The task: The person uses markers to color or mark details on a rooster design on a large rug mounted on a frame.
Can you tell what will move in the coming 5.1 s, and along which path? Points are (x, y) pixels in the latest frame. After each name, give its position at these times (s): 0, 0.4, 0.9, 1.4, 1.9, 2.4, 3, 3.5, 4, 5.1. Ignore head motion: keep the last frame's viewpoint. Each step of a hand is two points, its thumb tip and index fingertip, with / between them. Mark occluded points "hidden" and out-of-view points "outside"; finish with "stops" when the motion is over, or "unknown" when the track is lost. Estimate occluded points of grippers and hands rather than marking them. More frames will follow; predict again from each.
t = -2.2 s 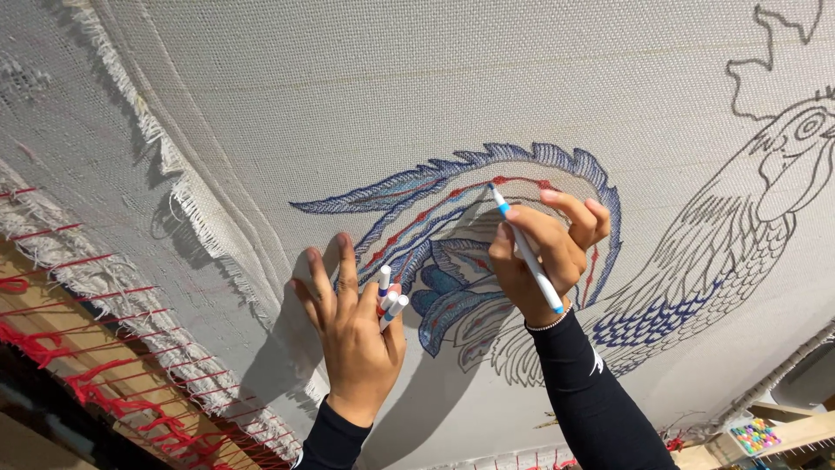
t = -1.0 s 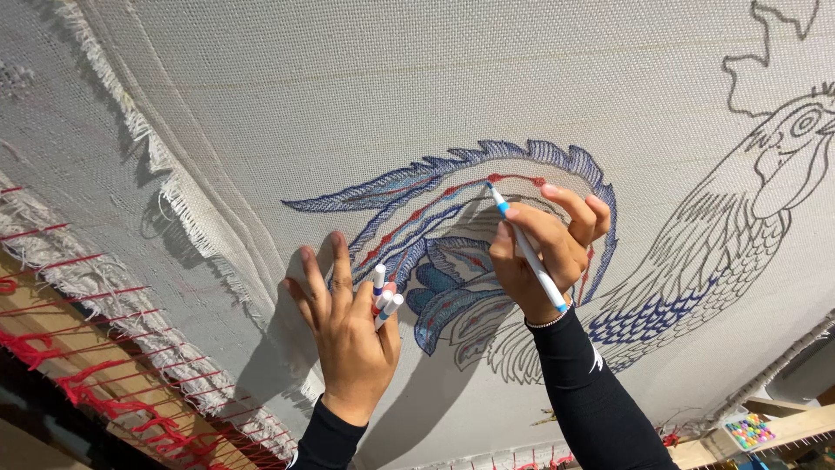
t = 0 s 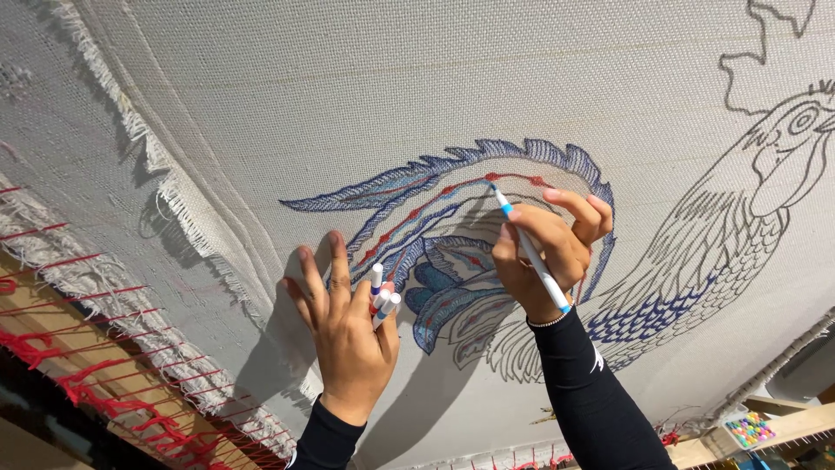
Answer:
white and light blue marker: (531, 249) (531, 248) (538, 246) (538, 245) (542, 246) (550, 245) (550, 245) (555, 249) stops
bunch of white markers: (382, 295) (383, 295) (383, 296) (382, 298) (381, 297) (379, 295) (377, 295) (375, 295) (374, 295) (451, 331)
left hand: (390, 300)/(376, 292) (388, 306)/(373, 294) (391, 304)/(375, 290) (388, 307)/(373, 294) (387, 306)/(374, 286) (389, 303)/(373, 287) (388, 300)/(371, 287) (386, 298)/(370, 289) (385, 298)/(371, 283) (455, 318)/(440, 325)
right hand: (509, 224)/(515, 216) (508, 220)/(514, 212) (515, 221)/(522, 210) (515, 219)/(523, 210) (521, 219)/(530, 210) (528, 218)/(537, 209) (528, 219)/(537, 209) (533, 221)/(542, 213) (531, 220)/(540, 212) (537, 226)/(544, 217)

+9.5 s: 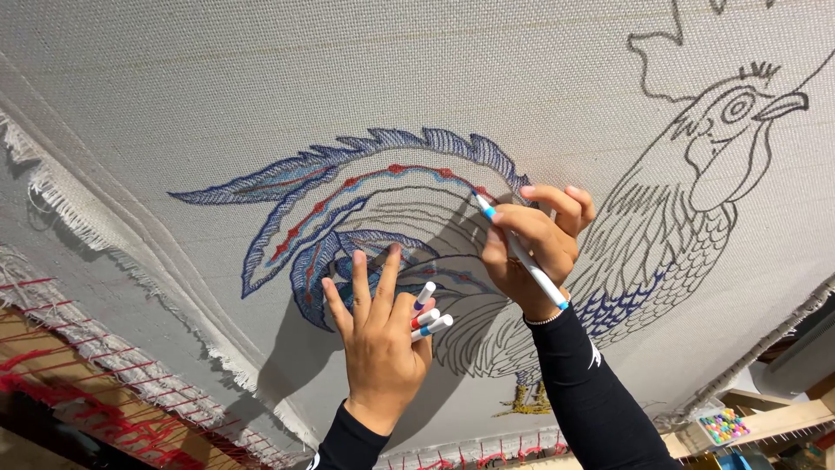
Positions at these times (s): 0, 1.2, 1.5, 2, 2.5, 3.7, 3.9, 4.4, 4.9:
white and light blue marker: (521, 249) (522, 251) (525, 251) (525, 251) (527, 251) (520, 251) (515, 249) (535, 254) (539, 255)
right hand: (496, 227)/(498, 220) (495, 231)/(501, 222) (501, 231)/(504, 224) (499, 230)/(504, 221) (501, 228)/(506, 222) (490, 231)/(497, 223) (486, 227)/(492, 221) (509, 234)/(512, 223) (513, 237)/(514, 226)

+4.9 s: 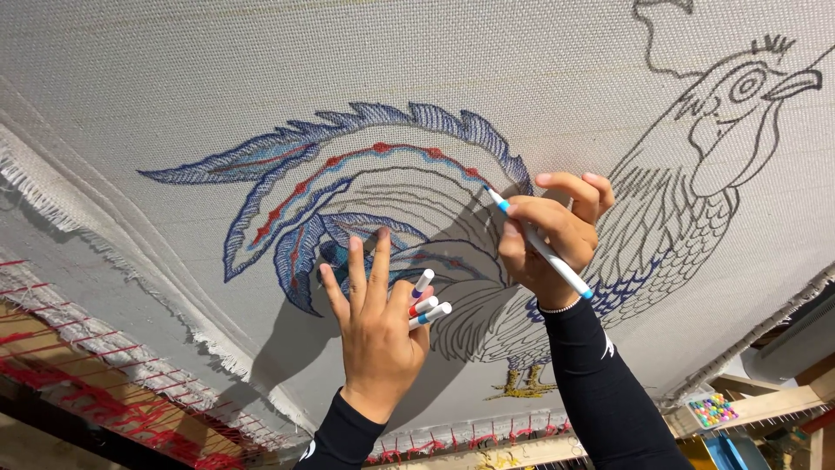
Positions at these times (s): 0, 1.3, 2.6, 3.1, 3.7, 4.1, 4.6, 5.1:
white and light blue marker: (539, 242) (564, 228) (569, 240) stops
right hand: (512, 222)/(514, 210) (528, 215)/(528, 201) (530, 226)/(533, 214) (526, 231)/(532, 217) (525, 229)/(528, 216) (530, 232)/(533, 219) stops

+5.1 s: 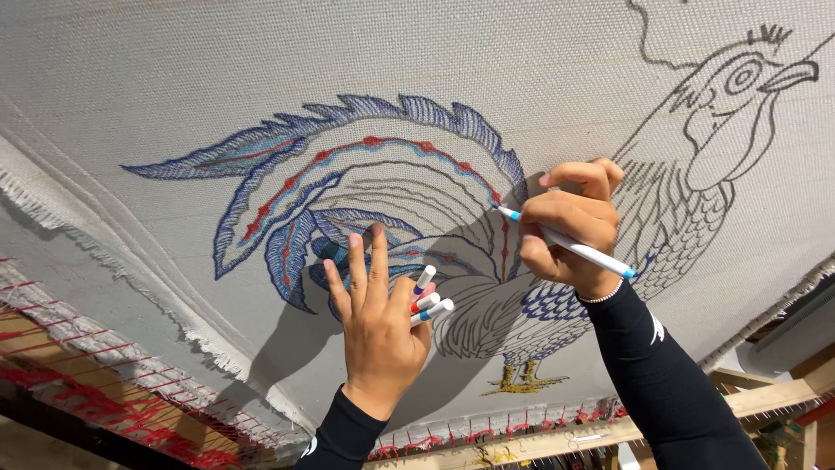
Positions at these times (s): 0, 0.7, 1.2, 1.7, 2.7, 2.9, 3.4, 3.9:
white and light blue marker: (565, 240) (562, 239) (561, 240) (561, 243) (565, 253) (558, 261) (548, 263) (548, 265)
bunch of white markers: (428, 298) (446, 303) stops
left hand: (413, 312)/(410, 301) (444, 301)/(428, 306) (445, 300)/(429, 305) (446, 295)/(430, 301) (431, 305)/(433, 301) (433, 306)/(432, 300) (447, 295)/(431, 300) (442, 297)/(431, 298)
right hand: (529, 229)/(529, 217) (526, 226)/(528, 215) (524, 227)/(528, 217) (522, 233)/(529, 220) (532, 235)/(530, 226) (524, 242)/(521, 235) stops

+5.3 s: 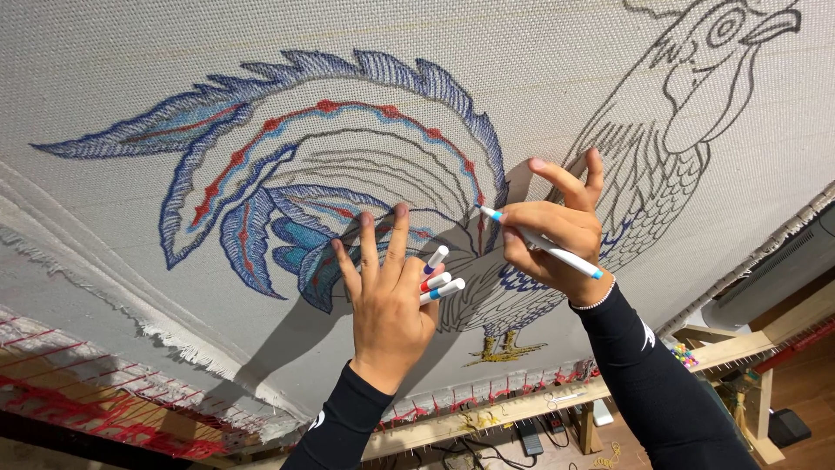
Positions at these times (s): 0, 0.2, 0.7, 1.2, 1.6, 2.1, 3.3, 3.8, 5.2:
white and light blue marker: (540, 242) (541, 242) (543, 244) (540, 247) (541, 249) (539, 252) (534, 260) (534, 262) (535, 269)
right hand: (507, 227)/(502, 221) (508, 227)/(503, 221) (510, 228)/(507, 223) (504, 233)/(503, 227) (508, 235)/(503, 227) (508, 236)/(504, 228) (502, 244)/(499, 238) (500, 249)/(501, 240) (500, 254)/(504, 250)

